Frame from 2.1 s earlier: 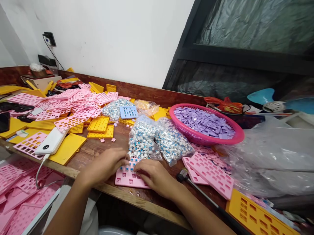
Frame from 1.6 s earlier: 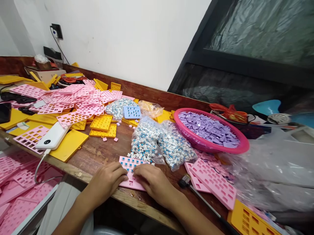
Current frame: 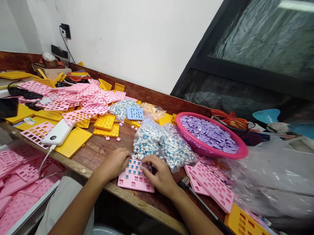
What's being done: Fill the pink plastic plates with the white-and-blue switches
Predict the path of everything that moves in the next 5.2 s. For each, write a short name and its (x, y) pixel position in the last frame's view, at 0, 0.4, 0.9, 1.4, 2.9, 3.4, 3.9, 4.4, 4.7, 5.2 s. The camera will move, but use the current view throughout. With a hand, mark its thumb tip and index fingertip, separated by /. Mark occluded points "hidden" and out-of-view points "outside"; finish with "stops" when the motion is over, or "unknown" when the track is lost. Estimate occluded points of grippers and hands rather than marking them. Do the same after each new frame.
left hand: (129, 158)/(132, 161) (128, 158)/(133, 161) (129, 158)/(135, 157) (122, 179)/(131, 176) (122, 181)/(125, 190) (128, 169)/(129, 170) (129, 155)/(129, 163) (132, 153)/(132, 157) (139, 186)/(143, 190) (135, 184)/(136, 192)
right hand: (142, 168)/(140, 164) (139, 161)/(135, 159) (146, 158)/(144, 154) (149, 173)/(144, 169) (144, 176)/(142, 177) (144, 175)/(143, 176) (149, 166)/(145, 164) (151, 163)/(146, 161) (152, 161)/(147, 157) (152, 161)/(150, 159)

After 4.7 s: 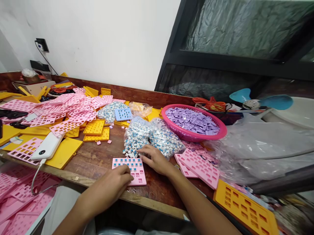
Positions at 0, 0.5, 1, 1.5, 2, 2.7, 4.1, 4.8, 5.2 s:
left hand: (129, 181)/(134, 184) (126, 180)/(129, 187) (125, 183)/(129, 186) (126, 180)/(127, 186) (129, 158)/(133, 160) (128, 158)/(134, 160) (121, 178)/(124, 183) (122, 177)/(126, 180) (121, 176)/(124, 180)
right hand: (141, 156)/(136, 154) (141, 156)/(139, 155) (141, 174)/(139, 172) (141, 173)/(139, 174) (141, 174)/(139, 175) (144, 161)/(140, 158) (128, 181)/(131, 179) (129, 181)/(133, 181) (131, 179)/(133, 181)

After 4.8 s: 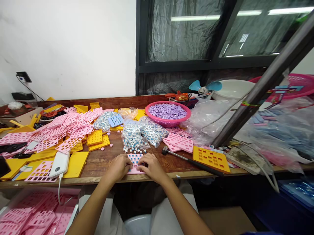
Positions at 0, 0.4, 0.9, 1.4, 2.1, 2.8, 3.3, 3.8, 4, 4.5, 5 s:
left hand: (130, 165)/(133, 167) (129, 166)/(132, 168) (130, 152)/(134, 152) (127, 148)/(130, 144) (133, 166)/(136, 165) (135, 167)/(138, 167) (135, 165)/(137, 167) (134, 165)/(135, 167) (134, 166)/(135, 167) (134, 164)/(135, 168) (132, 175)/(130, 153)
right hand: (136, 167)/(138, 166) (137, 165)/(139, 166) (141, 155)/(138, 154) (134, 150)/(132, 150) (144, 165)/(142, 160) (141, 170)/(139, 170) (141, 169)/(139, 170) (142, 171)/(141, 172) (142, 171)/(141, 171) (146, 156)/(141, 153) (145, 155)/(144, 152)

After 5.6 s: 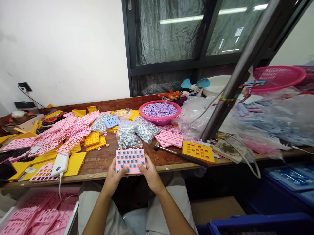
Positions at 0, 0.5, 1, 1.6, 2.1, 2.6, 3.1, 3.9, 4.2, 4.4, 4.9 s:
pink plastic plate with blue switches: (130, 161) (136, 164) (135, 170) (132, 178) (133, 181) (132, 183) (141, 181) (156, 159) (162, 159) (164, 159) (161, 156)
pink plastic plate with empty square holes: (171, 137) (171, 137) (171, 137) (171, 137) (171, 137) (171, 137) (171, 137) (169, 137) (171, 131) (162, 130) (124, 167)
left hand: (128, 165)/(124, 155) (130, 166)/(130, 160) (128, 169)/(129, 165) (129, 175)/(127, 170) (124, 173)/(127, 172) (128, 177)/(126, 176) (137, 181)/(134, 177) (152, 165)/(143, 148) (161, 167)/(150, 151) (165, 168)/(154, 152) (121, 170)/(119, 160)
right hand: (139, 162)/(139, 153) (139, 166)/(141, 157) (141, 169)/(141, 161) (140, 172)/(138, 167) (142, 174)/(139, 172) (136, 177)/(137, 176) (146, 173)/(148, 167) (176, 147)/(174, 134) (178, 137)/(174, 132) (168, 136)/(164, 130) (134, 176)/(127, 163)

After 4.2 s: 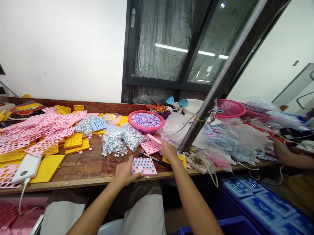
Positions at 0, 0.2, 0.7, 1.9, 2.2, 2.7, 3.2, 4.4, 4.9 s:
pink plastic plate with empty square holes: (155, 140) (147, 138) (105, 172) (106, 165) stops
left hand: (142, 174)/(134, 157) (146, 175)/(138, 159) (102, 176)/(101, 165) (103, 153)/(105, 153) (98, 156)/(99, 159) (98, 158)/(99, 158) (97, 157)/(98, 159) (97, 164)/(99, 159) (102, 151)/(99, 152)
right hand: (160, 146)/(157, 141) (152, 144)/(149, 139) (115, 183)/(110, 169) (121, 155)/(118, 154) (117, 154)/(114, 155) (113, 156)/(112, 156) (111, 158)/(111, 158) (106, 157)/(105, 157) (114, 153)/(110, 152)

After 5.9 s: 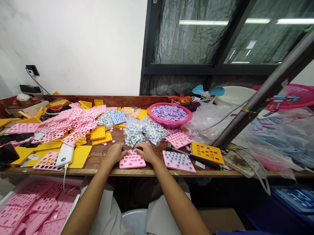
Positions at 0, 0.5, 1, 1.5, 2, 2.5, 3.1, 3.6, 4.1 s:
left hand: (128, 152)/(124, 151) (128, 152)/(126, 151) (129, 153)/(125, 152) (126, 152)/(127, 151) (126, 152)/(127, 151) (126, 151)/(127, 152) (126, 150)/(127, 152) (128, 149)/(128, 150) (133, 144)/(134, 144)
right hand: (136, 149)/(134, 149) (137, 151)/(134, 150) (136, 151)/(135, 151) (136, 151)/(135, 151) (146, 153)/(145, 151) (138, 149)/(140, 149) (138, 152)/(137, 151) (139, 150)/(137, 149) (139, 149)/(137, 149)

